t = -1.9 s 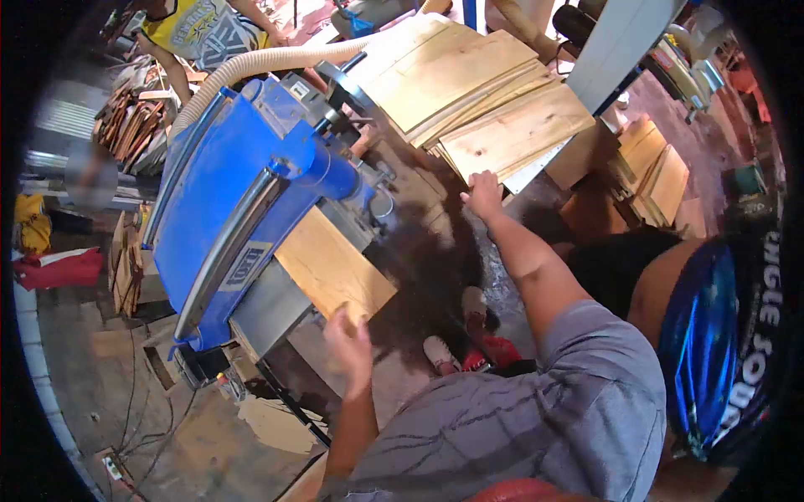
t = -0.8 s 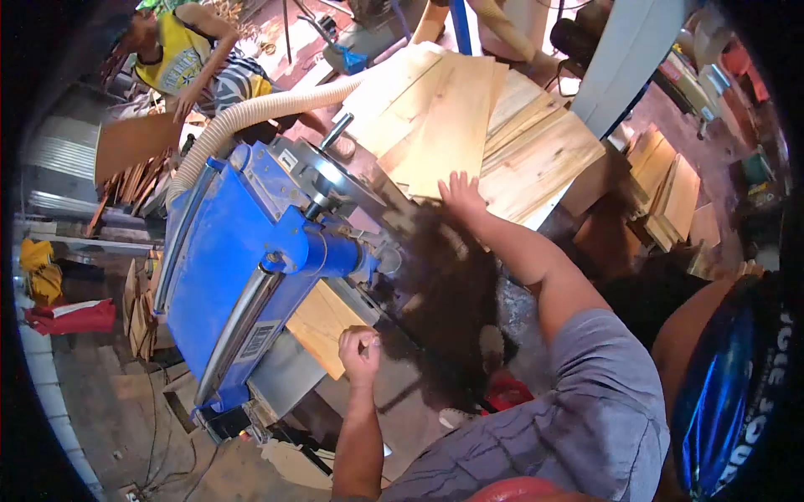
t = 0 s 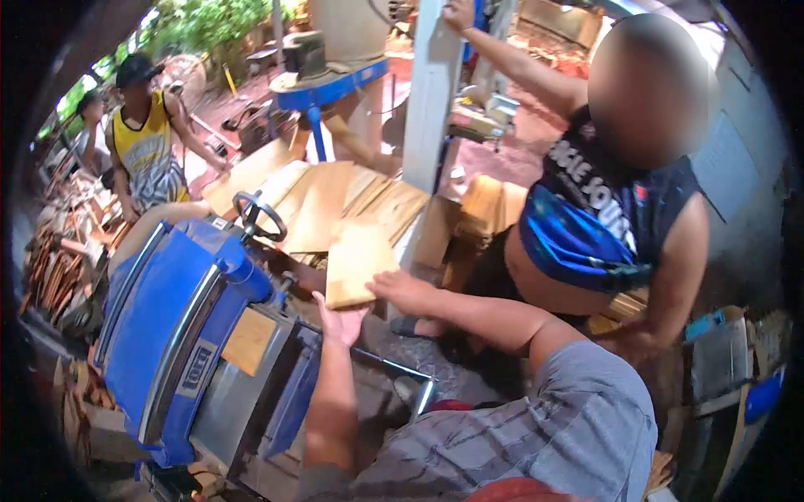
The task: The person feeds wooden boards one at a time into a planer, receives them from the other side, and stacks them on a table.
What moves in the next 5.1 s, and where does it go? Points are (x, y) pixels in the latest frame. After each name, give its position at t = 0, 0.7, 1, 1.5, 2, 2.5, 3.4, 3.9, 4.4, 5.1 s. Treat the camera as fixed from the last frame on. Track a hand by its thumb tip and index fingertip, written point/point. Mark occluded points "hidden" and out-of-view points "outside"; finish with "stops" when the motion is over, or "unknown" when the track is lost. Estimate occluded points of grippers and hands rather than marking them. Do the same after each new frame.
pale wooden board with a knot: (359, 261) (370, 324) (348, 355) (342, 414) (326, 407) (294, 395) (277, 381) (270, 348) (266, 332) (253, 351)
tan wooden board: hidden hidden hidden (318, 209) (318, 209) (318, 209) (318, 209) (318, 209) (321, 210) (361, 233)
left hand: (316, 294)/(348, 283) (401, 427)/(402, 395) (370, 412)/(367, 390) (317, 417)/(324, 407) (293, 390)/(300, 387) (290, 392)/(294, 388) (307, 405)/(287, 398) (312, 366)/(309, 364) (301, 355)/(297, 352) (309, 329)/(301, 321)
right hand: (389, 296)/(373, 283) (451, 391)/(450, 370) (440, 402)/(441, 396) (429, 414)/(432, 406) (436, 437)/(403, 432) (368, 411)/(345, 408) (329, 397)/(315, 390) (334, 271)/(339, 263) (328, 231)/(329, 238) (417, 291)/(407, 290)

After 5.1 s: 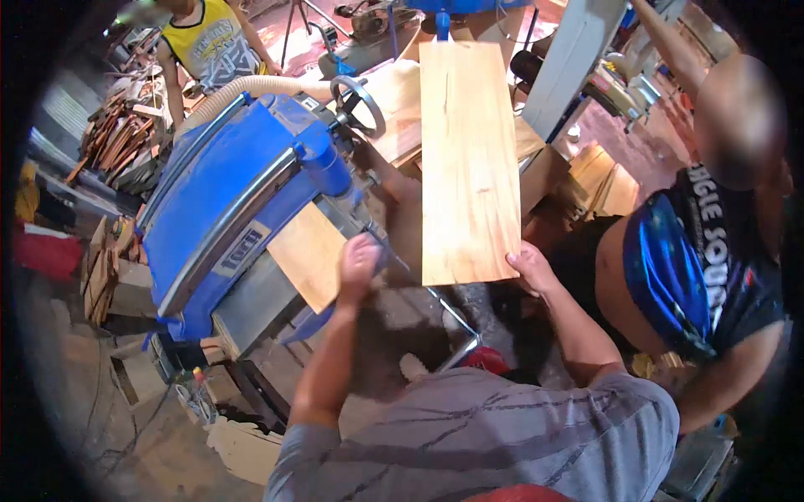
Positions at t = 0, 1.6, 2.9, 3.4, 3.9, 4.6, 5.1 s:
tan wooden board: (469, 163) (322, 312) (354, 302) (343, 294) (338, 287) (328, 281) (314, 253)
left hand: (375, 250)/(369, 236) (256, 340)/(274, 318) (360, 335)/(361, 329) (346, 328)/(349, 319) (334, 313)/(336, 304) (328, 342)/(314, 332) (419, 276)/(418, 268)
right hand: (507, 254)/(496, 247) (424, 415)/(425, 392) (417, 372)/(395, 360) (407, 355)/(375, 342) (395, 342)/(359, 327) (383, 327)/(344, 307) (403, 298)/(399, 294)

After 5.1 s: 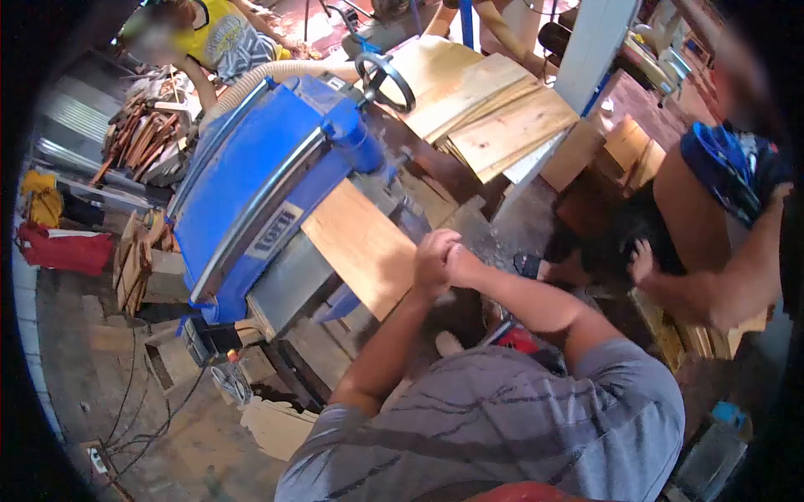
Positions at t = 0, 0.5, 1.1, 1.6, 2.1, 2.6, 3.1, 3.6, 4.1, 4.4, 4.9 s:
pale wooden board with an orange patch: (467, 98) (467, 98) (465, 89) (488, 104) (529, 241) (468, 279) (408, 316) (395, 300) (384, 288) (377, 283) (368, 279)
left hand: (455, 248)/(454, 239) (466, 222)/(460, 225) (467, 221)/(460, 224) (468, 220)/(461, 224) (510, 254)/(495, 222) (429, 271)/(438, 262) (379, 309)/(385, 298) (395, 311)/(393, 305) (385, 296)/(383, 291) (376, 289)/(373, 285) (380, 293)/(379, 284)
right hand: (440, 272)/(436, 267) (439, 144)/(442, 134) (416, 122)/(416, 111) (486, 165)/(474, 145) (533, 325)/(524, 298) (513, 381)/(489, 377) (488, 379)/(462, 376) (470, 359)/(446, 350) (456, 343)/(435, 333) (446, 334)/(425, 325) (437, 319)/(411, 312)

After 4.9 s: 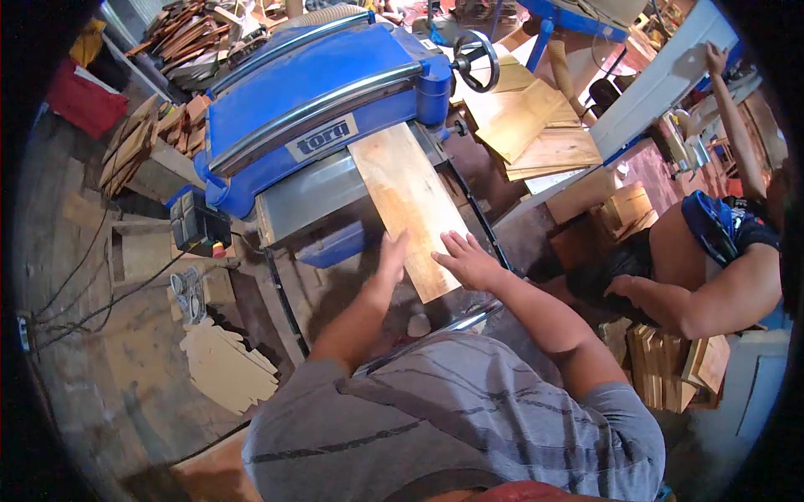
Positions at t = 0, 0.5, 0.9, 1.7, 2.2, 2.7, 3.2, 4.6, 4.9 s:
pale wooden board with an orange patch: (408, 207) (404, 199) (402, 192) (422, 166) (421, 154) (418, 149) (390, 146) stops
yellowish wooden board: (520, 120) (520, 120) (520, 120) (520, 120) (533, 105) (548, 104) (599, 178) (436, 259) (427, 247)
left hand: (408, 229)/(406, 223) (426, 264)/(426, 261) (421, 250)/(419, 248) (423, 217)/(413, 203) (433, 192)/(432, 185) (424, 178)/(425, 172) (473, 213)/(471, 200) (411, 238)/(410, 231) (414, 244)/(411, 237)
right hand: (457, 267)/(436, 253) (450, 253)/(428, 236) (445, 239)/(424, 223) (515, 199)/(524, 179) (496, 154)/(502, 135) (522, 145)/(520, 128) (644, 232)/(647, 215) (489, 327)/(468, 316) (480, 317)/(462, 304)

